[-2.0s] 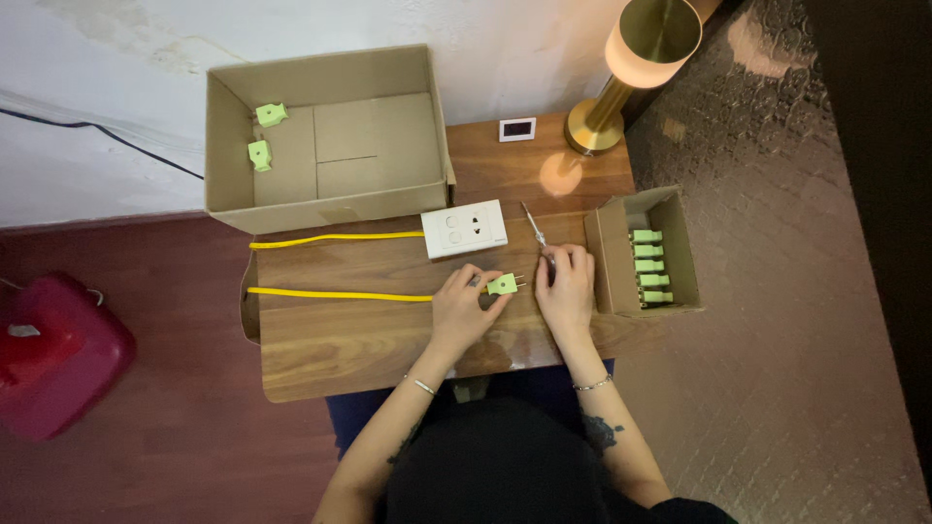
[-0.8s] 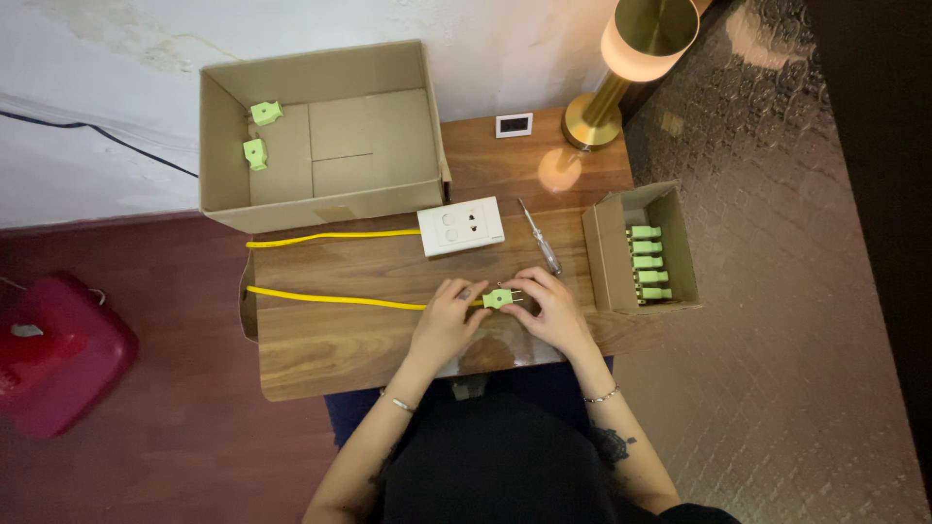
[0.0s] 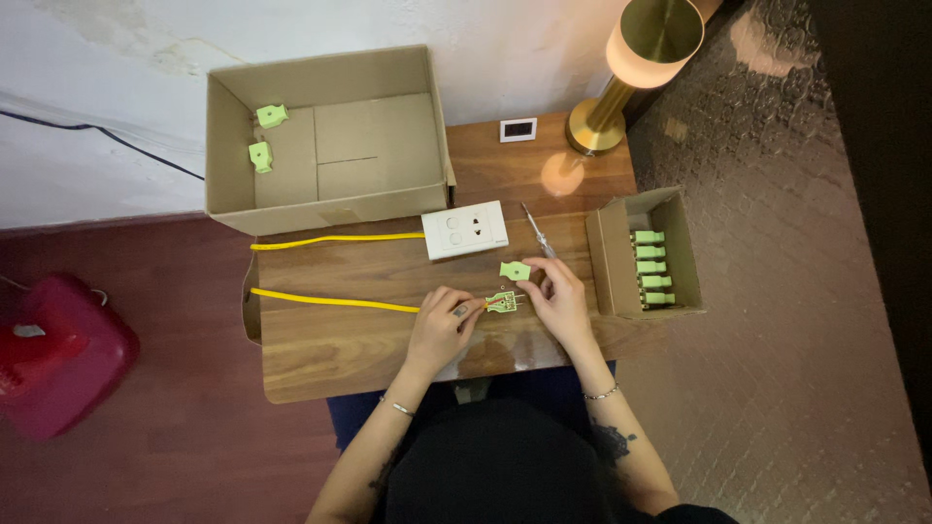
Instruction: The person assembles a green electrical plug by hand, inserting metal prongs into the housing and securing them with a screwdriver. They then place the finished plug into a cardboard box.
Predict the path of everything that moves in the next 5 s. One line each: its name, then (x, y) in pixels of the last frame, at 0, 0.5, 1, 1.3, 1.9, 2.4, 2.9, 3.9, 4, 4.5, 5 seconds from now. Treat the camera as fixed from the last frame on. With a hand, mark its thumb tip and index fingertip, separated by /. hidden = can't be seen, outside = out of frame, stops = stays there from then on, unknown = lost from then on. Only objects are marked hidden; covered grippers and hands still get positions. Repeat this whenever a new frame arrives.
right hand: (514, 281)/(521, 260) (518, 281)/(509, 266) (518, 281)/(510, 272) (522, 275)/(517, 270) (524, 281)/(518, 277) (521, 294)/(518, 293) (520, 293)/(518, 293) (517, 311)/(518, 302) (517, 310)/(517, 304) (525, 292)/(524, 288) (509, 309)/(512, 292)

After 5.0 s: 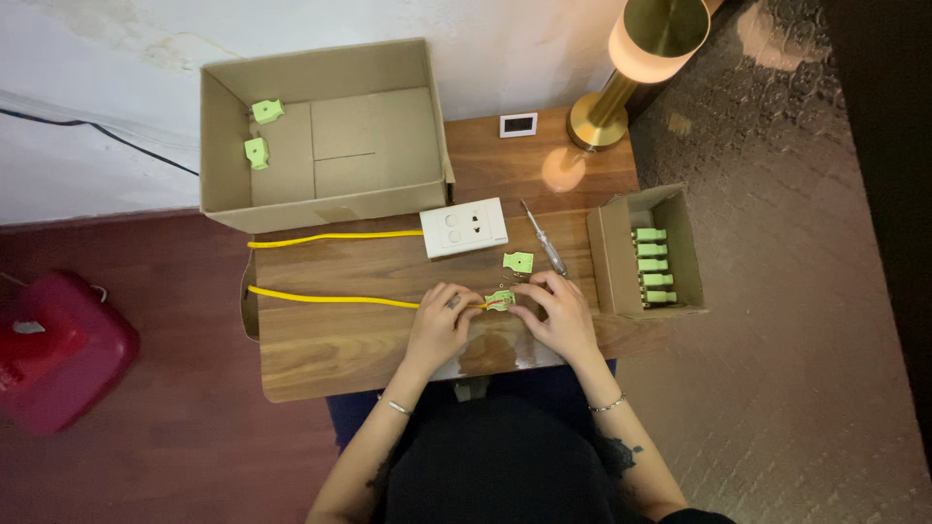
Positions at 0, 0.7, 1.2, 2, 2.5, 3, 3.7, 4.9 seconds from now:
left hand: (475, 306)/(477, 301) (467, 263)/(475, 258) (457, 272)/(464, 265) (496, 311)/(491, 289) stops
right hand: (508, 307)/(511, 290) (507, 307)/(510, 290) (507, 308)/(510, 291) (525, 289)/(525, 287) (523, 291)/(523, 290) (518, 302)/(517, 299) (525, 285)/(527, 280) (525, 276)/(518, 264)

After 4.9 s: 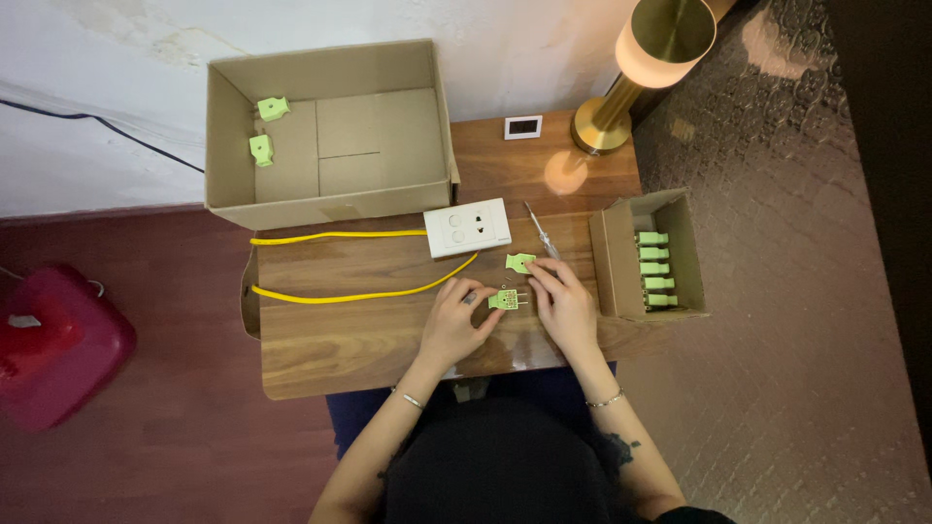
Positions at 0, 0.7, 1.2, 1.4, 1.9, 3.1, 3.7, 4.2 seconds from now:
green plug cover: (520, 263) (519, 262) (517, 261) (518, 262) (506, 297) stops
right hand: (527, 278)/(521, 265) (526, 266)/(519, 257) (513, 274)/(517, 251) (515, 274)/(517, 252) (506, 308)/(503, 284) (503, 315)/(502, 293) (509, 311)/(508, 300) (512, 314)/(513, 308)

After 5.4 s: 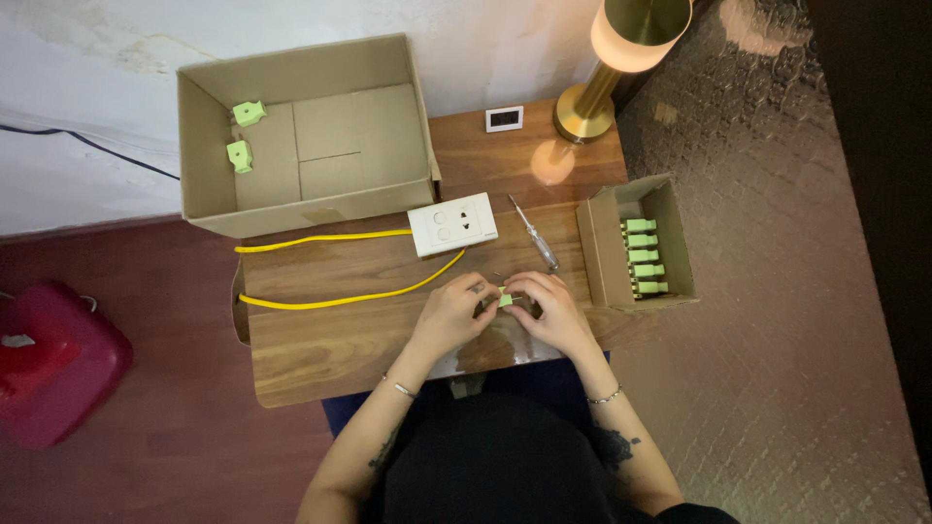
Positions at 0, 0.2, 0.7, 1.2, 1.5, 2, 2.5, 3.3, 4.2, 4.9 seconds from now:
green plug housing base: (504, 301) (505, 302) (505, 301) (504, 300) (502, 299) (502, 299) (497, 299) (480, 274) stops
green plug cover: (504, 298) (505, 299) (505, 298) (504, 298) (502, 296) (502, 296) (497, 296) (480, 273) stops
left hand: (493, 304)/(491, 297) (492, 304)/(490, 297) (493, 306)/(492, 294) (493, 310)/(487, 300) (490, 312)/(487, 304) (491, 311)/(489, 300) (481, 306)/(486, 293) (477, 283)/(476, 273) stops
right hand: (501, 307)/(500, 291) (500, 305)/(500, 291) (500, 305)/(500, 290) (500, 306)/(501, 289) (501, 307)/(501, 290) (500, 309)/(500, 289) (500, 298)/(501, 277) (493, 270)/(493, 269) (483, 277)/(482, 278) (482, 277)/(480, 278)

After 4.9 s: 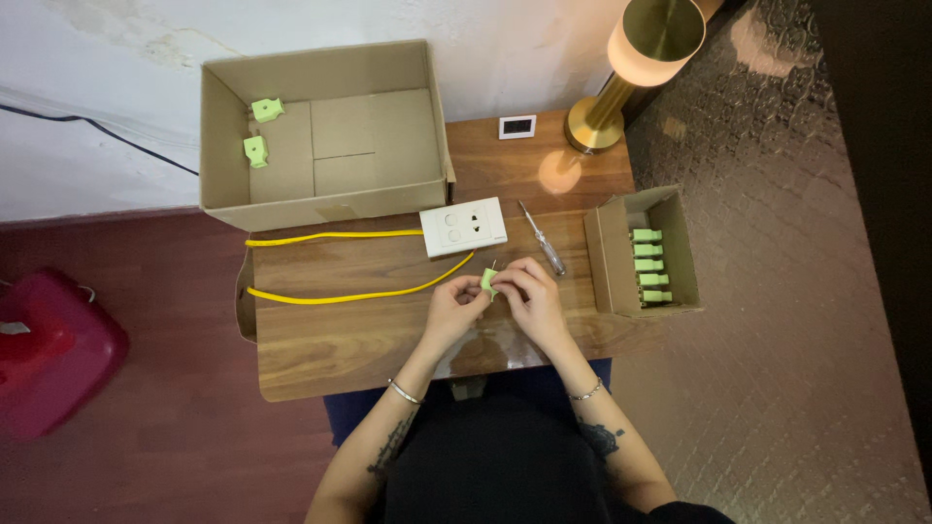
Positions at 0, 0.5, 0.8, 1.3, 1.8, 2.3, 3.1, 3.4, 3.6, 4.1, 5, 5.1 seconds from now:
clear-handled screwdriver: (542, 237) (541, 239) (544, 249) (532, 297) (524, 300) stops
right hand: (490, 280)/(489, 281) (535, 262)/(551, 248) (545, 266)/(554, 264) (541, 314)/(534, 304) (533, 316)/(527, 308) (531, 318)/(525, 307) (530, 309)/(529, 289) (526, 309)/(524, 293) (523, 311)/(524, 298) (520, 307)/(534, 303) stops

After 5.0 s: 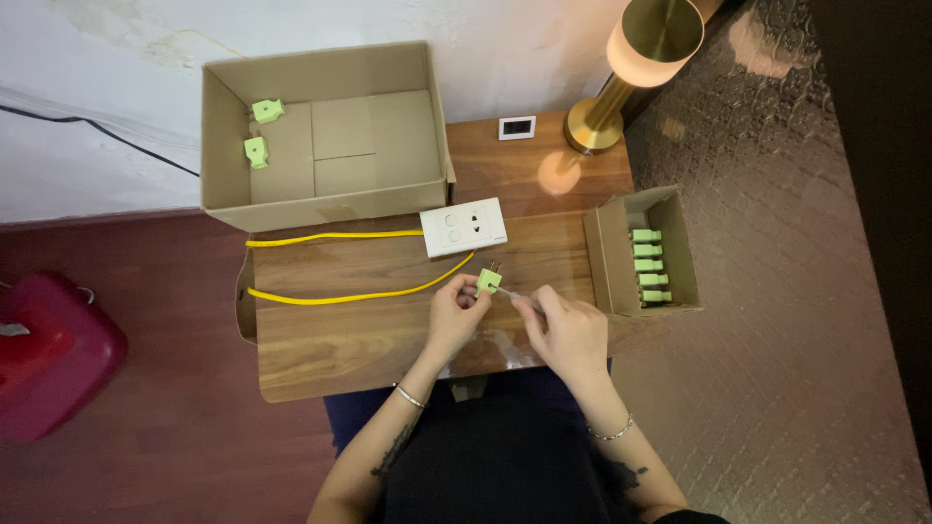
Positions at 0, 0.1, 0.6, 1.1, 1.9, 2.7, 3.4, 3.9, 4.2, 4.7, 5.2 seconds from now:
right hand: (518, 306)/(533, 307) (519, 303)/(534, 303) (519, 309)/(521, 297) (523, 308)/(524, 291) (520, 309)/(519, 296) (521, 305)/(527, 300) (522, 306)/(524, 300) (525, 308)/(525, 297) (525, 309)/(527, 300) (519, 309)/(522, 303) (515, 304)/(530, 290)

